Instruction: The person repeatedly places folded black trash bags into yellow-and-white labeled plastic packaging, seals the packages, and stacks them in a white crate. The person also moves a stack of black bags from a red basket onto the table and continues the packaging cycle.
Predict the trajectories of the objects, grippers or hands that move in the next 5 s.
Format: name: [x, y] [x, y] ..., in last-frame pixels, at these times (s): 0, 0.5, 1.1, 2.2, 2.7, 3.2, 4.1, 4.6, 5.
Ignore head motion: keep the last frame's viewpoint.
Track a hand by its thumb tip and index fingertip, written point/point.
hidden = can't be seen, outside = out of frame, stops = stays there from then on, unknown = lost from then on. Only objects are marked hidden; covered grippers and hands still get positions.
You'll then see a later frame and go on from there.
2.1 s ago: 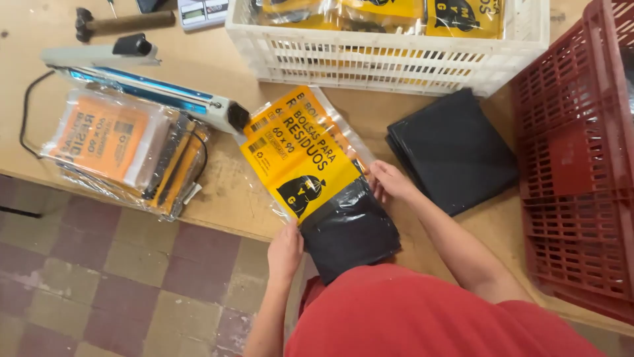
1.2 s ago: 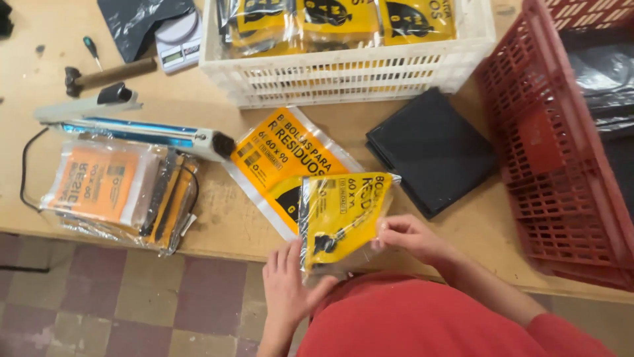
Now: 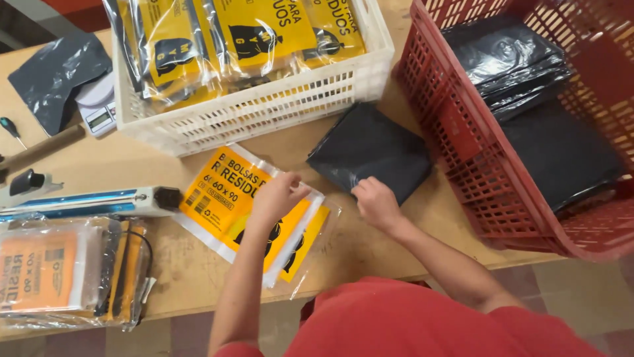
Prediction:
yellow printed packaging sleeve: [246, 206] [246, 206] [230, 218] [235, 211] [240, 207] [243, 207] [286, 236] [307, 242] [201, 102]
folded black trash bag bundle: [369, 154] [357, 219] [368, 211] [342, 235] [353, 252] [329, 259] [315, 258] [304, 272] [210, 123]
left hand: [311, 191]/[299, 182] [314, 210]/[312, 204] [284, 257]/[274, 245] [275, 251]/[266, 236] [286, 239]/[277, 241] [281, 236]/[275, 237] [310, 315]/[307, 298] [272, 294]/[269, 267] [132, 127]/[142, 116]
right hand: [359, 197]/[356, 195] [337, 248]/[336, 233] [387, 199]/[384, 189] [361, 224]/[362, 221] [372, 239]/[375, 238] [340, 243]/[337, 234] [351, 237]/[359, 238] [326, 267]/[337, 275] [351, 210]/[351, 194]

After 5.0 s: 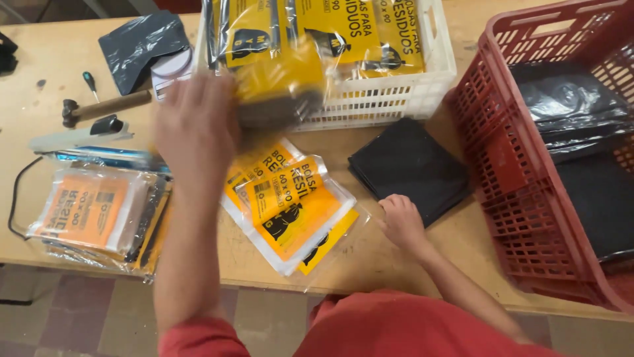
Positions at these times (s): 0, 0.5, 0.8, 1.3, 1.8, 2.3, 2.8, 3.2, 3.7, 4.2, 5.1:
yellow printed packaging sleeve: [267, 89] [249, 65] stops
yellow printed packaging sleeve: [292, 203] [292, 203] [292, 203] [292, 203] [287, 198] [272, 190] stops
folded black trash bag bundle: [409, 171] [409, 171] [409, 171] [380, 248] [393, 233] [378, 233] [367, 238] [378, 237] [379, 221] [374, 228] [328, 246]
left hand: [222, 92]/[231, 85] [327, 175]/[324, 169] [348, 216]/[341, 212] [358, 227]/[359, 216] [293, 221]/[291, 200] [306, 233]/[296, 226] [296, 218]/[291, 219] [310, 220]/[304, 220] [299, 223]/[300, 223] [313, 205]/[305, 213] [303, 229]/[301, 228]
right hand: [378, 221]/[381, 205] [389, 203]/[388, 192] [394, 204]/[389, 197] [391, 232]/[400, 192] [413, 222]/[409, 210] [407, 219]/[406, 214] [396, 225]/[396, 220] [407, 226]/[407, 222] [410, 213]/[411, 211] [402, 223]/[404, 217] [336, 187]/[342, 188]

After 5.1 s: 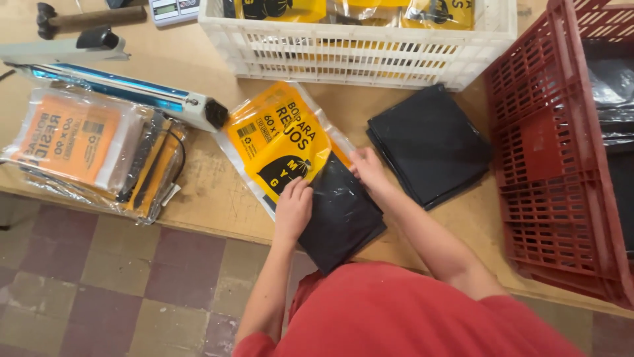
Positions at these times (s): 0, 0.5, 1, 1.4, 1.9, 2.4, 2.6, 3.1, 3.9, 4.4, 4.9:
yellow printed packaging sleeve: [282, 144] [269, 164] [271, 157] [267, 157] [320, 211] [353, 171] [365, 8] outside stops
folded black trash bag bundle: [335, 213] [314, 229] [314, 229] [314, 229] [318, 229] [371, 197] hidden hidden hidden hidden hidden
folded black trash bag bundle: [430, 145] [430, 145] [430, 145] [430, 145] [430, 145] [430, 145] [430, 145] [430, 145] [408, 198] [403, 199] [405, 204]
left hand: [311, 193]/[310, 191] [308, 163]/[306, 159] [332, 185]/[324, 178] [256, 222]/[250, 220] [299, 274]/[296, 273] [293, 186]/[313, 160] [340, 9]/outside [392, 161]/[394, 150] [361, 167]/[347, 157] [385, 168]/[383, 164] [314, 197]/[307, 192]
right hand: [349, 153]/[354, 154] [326, 187]/[318, 179] [329, 174]/[336, 171] [321, 166]/[323, 171] [368, 249]/[378, 255] [426, 197]/[414, 202] [399, 191]/[404, 177] [405, 181]/[408, 172] [379, 231]/[370, 227] [426, 191]/[430, 180] [432, 197]/[431, 193]

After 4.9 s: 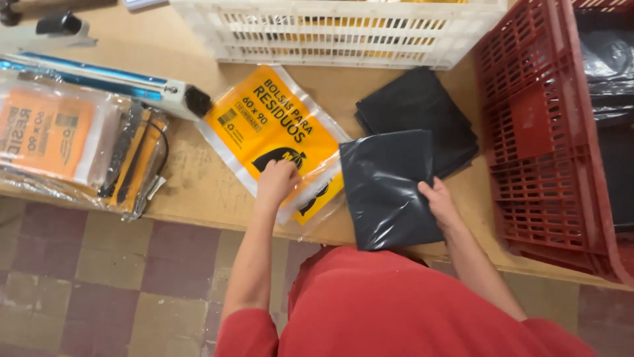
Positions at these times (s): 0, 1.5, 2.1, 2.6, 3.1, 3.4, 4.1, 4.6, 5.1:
yellow printed packaging sleeve: [272, 139] [271, 138] [314, 185] [319, 156] outside outside stops
folded black trash bag bundle: [392, 188] [316, 217] [309, 205] [327, 178] hidden hidden hidden hidden hidden
yellow printed packaging sleeve: hidden hidden [293, 153] [293, 153] [293, 153] [293, 153] [292, 154] [263, 121] [297, 148]
folded black trash bag bundle: [421, 114] [421, 114] [421, 114] [421, 114] [421, 114] [421, 114] [410, 141] [400, 155] [400, 155]
left hand: [299, 185]/[293, 180] [258, 211]/[255, 203] [340, 255]/[315, 213] [273, 148]/[290, 125] outside [348, 140]/[347, 131] [297, 147]/[293, 114] [252, 110]/[254, 107] [280, 135]/[292, 133]
right hand: [419, 180]/[418, 176] [330, 156]/[336, 168] [353, 206]/[340, 209] [392, 178]/[389, 181] [393, 170]/[394, 159] [394, 169]/[396, 162] [392, 193]/[386, 185] [417, 164]/[443, 137] [417, 159]/[438, 143]

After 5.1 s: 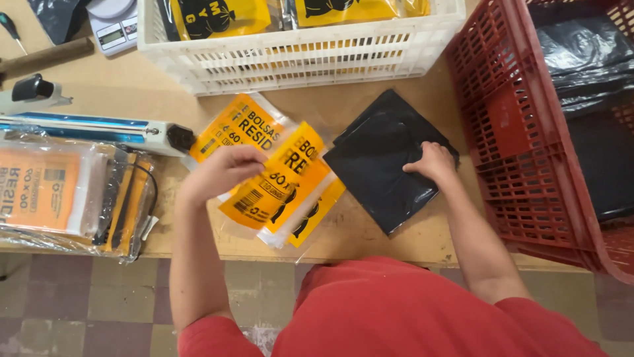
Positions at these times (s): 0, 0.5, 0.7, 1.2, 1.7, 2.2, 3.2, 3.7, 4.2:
yellow printed packaging sleeve: [277, 180] [243, 147] [233, 142] [238, 139] [255, 152] [252, 154] [257, 155] [252, 157] [314, 216]
folded black trash bag bundle: [386, 167] [383, 176] [385, 178] [377, 183] [358, 206] [351, 194] [323, 224] [317, 229] [316, 235]
left hand: [259, 171]/[271, 167] [207, 111]/[207, 101] [224, 140]/[226, 134] [260, 192]/[258, 191] [285, 182]/[283, 187] [285, 189]/[279, 184] [288, 186]/[287, 185] [259, 228]/[252, 221] [300, 282]/[296, 283]
right hand: [404, 168]/[423, 149] [402, 169]/[414, 163] [409, 173]/[415, 158] [408, 177]/[408, 162] [385, 200]/[386, 190] [380, 187]/[380, 180] [331, 213]/[331, 196] [318, 168]/[323, 171] [375, 249]/[382, 254]

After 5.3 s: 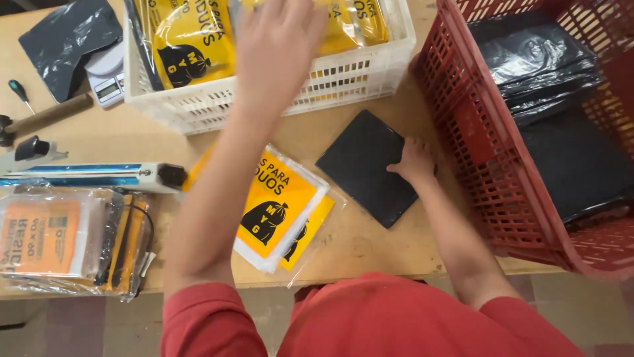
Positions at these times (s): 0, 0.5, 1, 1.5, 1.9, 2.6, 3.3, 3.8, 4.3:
yellow printed packaging sleeve: [263, 203] [251, 191] [249, 185] [245, 183] [244, 184] [257, 189] [312, 226] [265, 31] outside
folded black trash bag bundle: [371, 167] [371, 169] [371, 203] [343, 222] [317, 235] [314, 248] [309, 256] [281, 65] hidden
right hand: [389, 166]/[408, 144] [389, 169]/[404, 159] [392, 199]/[393, 184] [364, 217]/[363, 203] [326, 230]/[321, 216] [321, 198]/[330, 202] [349, 262]/[347, 274] [419, 202]/[408, 213] [405, 227]/[404, 235]

